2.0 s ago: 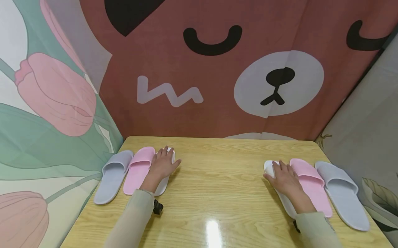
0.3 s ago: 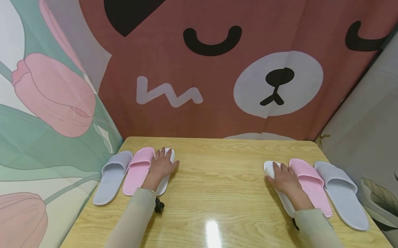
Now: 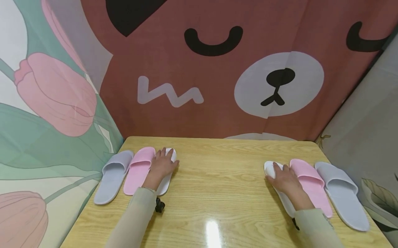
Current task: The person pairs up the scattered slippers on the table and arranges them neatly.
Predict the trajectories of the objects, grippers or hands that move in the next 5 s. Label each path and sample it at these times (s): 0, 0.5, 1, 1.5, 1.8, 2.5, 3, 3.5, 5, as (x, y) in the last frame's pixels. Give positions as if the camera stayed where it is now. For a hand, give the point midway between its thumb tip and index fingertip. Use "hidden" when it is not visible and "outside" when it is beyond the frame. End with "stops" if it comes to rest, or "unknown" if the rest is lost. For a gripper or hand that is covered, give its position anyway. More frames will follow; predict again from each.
white slipper: (164, 172) (165, 172) (166, 172) (166, 172) (166, 172) (167, 171) (169, 171) (172, 170) (180, 168)
white slipper: (282, 188) (280, 188) (280, 188) (280, 188) (279, 187) (276, 184) (271, 181) (268, 179) (259, 174)
left hand: (176, 155) (177, 155) (176, 155) (176, 156) (176, 155) (177, 154) (180, 154) (183, 153) (192, 152)
right hand: (273, 171) (272, 170) (271, 170) (271, 170) (270, 168) (268, 166) (264, 163) (261, 161) (252, 156)

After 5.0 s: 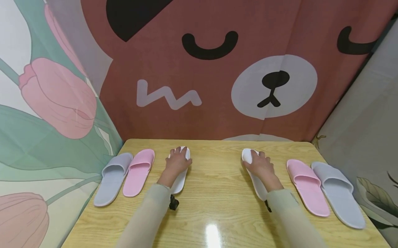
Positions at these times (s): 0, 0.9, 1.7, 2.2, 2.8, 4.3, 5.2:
white slipper: (179, 169) (184, 168) (189, 167) (192, 166) (195, 165) (200, 163) (203, 163)
white slipper: (256, 174) (252, 171) (247, 168) (246, 168) (243, 166) (239, 163) (236, 163)
left hand: (190, 153) (195, 151) (200, 150) (203, 150) (205, 149) (211, 148) unknown
right hand: (250, 157) (246, 153) (243, 151) (241, 151) (239, 150) (235, 147) (232, 147)

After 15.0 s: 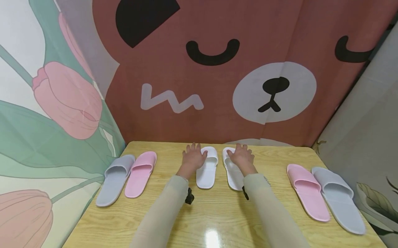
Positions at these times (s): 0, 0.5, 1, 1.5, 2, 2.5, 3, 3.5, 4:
right hand: (235, 148) (238, 148) (240, 148) (242, 148) (245, 148) (248, 147) (252, 148) unknown

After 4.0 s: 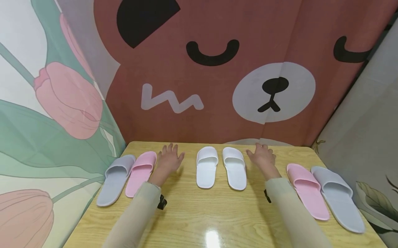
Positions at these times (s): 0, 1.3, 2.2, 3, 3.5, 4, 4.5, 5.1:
left hand: (181, 149) (172, 152) (168, 152) (163, 153) unknown
right hand: (254, 147) (263, 152) (269, 154) (275, 156) (277, 156) (282, 158) (286, 160) (288, 162)

